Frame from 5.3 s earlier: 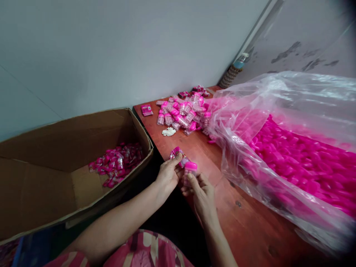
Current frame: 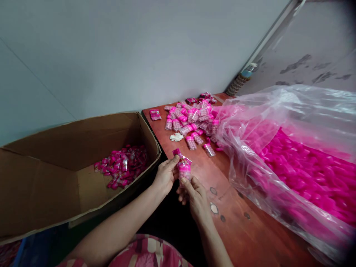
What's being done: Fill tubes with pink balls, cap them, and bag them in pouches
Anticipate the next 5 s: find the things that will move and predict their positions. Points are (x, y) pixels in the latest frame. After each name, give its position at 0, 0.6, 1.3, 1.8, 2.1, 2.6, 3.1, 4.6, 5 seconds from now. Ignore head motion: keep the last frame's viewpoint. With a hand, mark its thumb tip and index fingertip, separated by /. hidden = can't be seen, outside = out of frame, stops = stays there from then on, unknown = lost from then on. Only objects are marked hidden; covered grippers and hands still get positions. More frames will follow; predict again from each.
pink printed pouch: (179, 157) (186, 159) (189, 163) (189, 166) (183, 164) hidden hidden hidden hidden
pink-capped tube of balls: (191, 142) (191, 142) (191, 142) (191, 142) (191, 142) (191, 142) (191, 142) (198, 155) (197, 157)
left hand: (179, 156)/(180, 161) (191, 166)/(188, 172) (194, 172)/(192, 178) (194, 176)/(194, 184) (190, 172)/(189, 178) (167, 157)/(168, 150) (185, 166)/(188, 163) (173, 155)/(172, 157) (173, 156)/(172, 157)
right hand: (184, 178)/(181, 183) (187, 180)/(185, 184) (191, 180)/(188, 187) (189, 182)/(186, 189) (192, 185)/(189, 179) (197, 178)/(195, 182) (198, 177)/(197, 181) (199, 162)/(200, 159) (199, 161)/(201, 159)

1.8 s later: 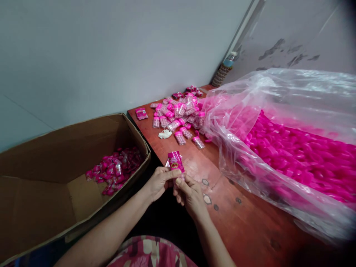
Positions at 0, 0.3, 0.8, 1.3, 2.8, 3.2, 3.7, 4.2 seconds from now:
pink-capped tube of balls: (180, 137) (180, 137) (180, 137) (180, 137) (187, 150) (187, 151) (176, 169) (176, 169)
pink printed pouch: hidden hidden hidden hidden (160, 155) (161, 155) (164, 154) (169, 156)
left hand: (181, 172)/(182, 180) (177, 168)/(177, 174) (152, 157)/(154, 149) (174, 163)/(177, 159) (160, 154)/(160, 155) (160, 154)/(160, 155) (163, 154)/(164, 155) (170, 156)/(172, 160)
right hand: (177, 178)/(176, 185) (179, 180)/(177, 175) (185, 173)/(184, 177) (186, 171)/(186, 175) (188, 157)/(189, 153) (189, 155)/(190, 153) (173, 174)/(172, 178) (174, 173)/(172, 178)

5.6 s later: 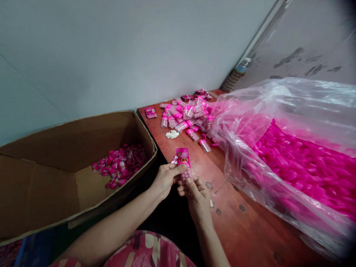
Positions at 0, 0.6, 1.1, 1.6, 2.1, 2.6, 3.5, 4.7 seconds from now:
pink-capped tube of balls: (205, 146) (205, 146) (205, 146) (205, 146) (205, 146) (202, 153) (194, 178) (199, 183)
pink printed pouch: hidden hidden hidden (186, 166) (183, 167) (173, 158) hidden hidden
left hand: (185, 166)/(186, 171) (183, 170)/(180, 178) (176, 163)/(175, 154) (184, 166)/(189, 161) (183, 165)/(183, 169) (174, 156)/(174, 159) (192, 183)/(194, 186) (197, 190)/(200, 194)
right hand: (188, 179)/(186, 179) (181, 177)/(182, 178) (190, 174)/(189, 176) (193, 167)/(196, 162) (194, 154)/(194, 153) (204, 153)/(202, 156) (202, 179)/(193, 173) (205, 177)/(199, 181)

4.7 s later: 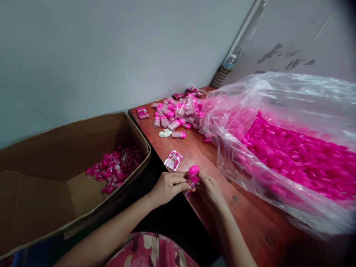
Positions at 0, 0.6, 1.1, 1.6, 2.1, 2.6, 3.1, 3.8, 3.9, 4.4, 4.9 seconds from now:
pink-capped tube of balls: (193, 179) (196, 179) (186, 181) (187, 180) (188, 181) (187, 180) (189, 176) (190, 179) (190, 177) (184, 171) hidden
pink printed pouch: hidden (176, 163) (178, 163) (179, 162) (179, 163) (182, 164) (188, 162) (190, 165) (190, 166) (181, 164) hidden
left hand: (191, 186)/(194, 189) (175, 160)/(174, 161) (178, 160)/(179, 161) (178, 159)/(178, 163) (178, 161)/(178, 163) (181, 161)/(182, 164) (192, 168)/(190, 171) (194, 174)/(192, 181) (194, 175)/(192, 179) (184, 170)/(184, 173) (176, 163)/(178, 157)
right hand: (199, 172)/(193, 177) (198, 181)/(194, 182) (187, 184)/(186, 181) (188, 183)/(186, 181) (189, 185)/(187, 183) (189, 184)/(187, 182) (190, 183)/(189, 179) (193, 181)/(189, 182) (193, 181)/(192, 180) (191, 179)/(195, 176) (192, 174)/(190, 175)

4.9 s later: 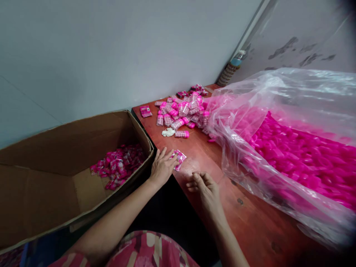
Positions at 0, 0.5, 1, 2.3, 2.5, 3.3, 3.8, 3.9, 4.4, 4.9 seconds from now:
pink-capped tube of balls: (182, 134) (182, 134) (182, 134) (188, 154) (180, 166) (182, 166) (184, 166) (184, 165) (176, 165) hidden
pink printed pouch: hidden hidden (177, 165) (162, 152) (167, 154) (179, 154) (182, 156) (184, 157) (174, 158) hidden
left hand: (179, 162)/(181, 156) (176, 158)/(180, 158) (178, 164)/(180, 163) (161, 149)/(161, 151) (165, 151)/(166, 152) (180, 159)/(181, 165) (186, 164)/(186, 169) (187, 166)/(188, 172) (178, 167)/(178, 172) (171, 135)/(171, 130)
right hand: (195, 175)/(193, 176) (190, 174)/(188, 177) (183, 161)/(184, 154) (187, 158)/(186, 159) (178, 173)/(178, 171) (180, 174)/(180, 178) (185, 172)/(181, 178) (183, 172)/(182, 177) (179, 172)/(181, 170) (182, 170)/(180, 174)

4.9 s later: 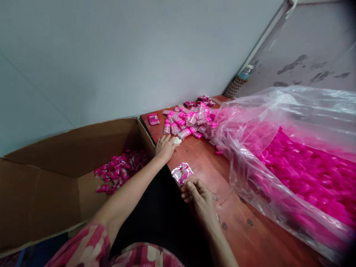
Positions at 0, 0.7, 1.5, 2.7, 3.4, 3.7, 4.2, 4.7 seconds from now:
pink printed pouch: hidden hidden (189, 173) (177, 168) (173, 166) (174, 167) (173, 168) (186, 186)
pink-capped tube of balls: hidden hidden hidden hidden (207, 156) (206, 157) (205, 162) (208, 164)
left hand: (178, 145)/(178, 140) (183, 173)/(187, 169) (187, 174)/(191, 168) (178, 166)/(178, 170) (175, 166)/(175, 169) (175, 167)/(175, 170) (174, 167)/(174, 171) (186, 182)/(186, 190)
right hand: (189, 183)/(187, 186) (197, 186)/(195, 188) (196, 173)/(197, 169) (220, 156)/(215, 148) (205, 166)/(205, 148) (204, 158)/(205, 151) (199, 164)/(207, 156) (188, 180)/(189, 175)

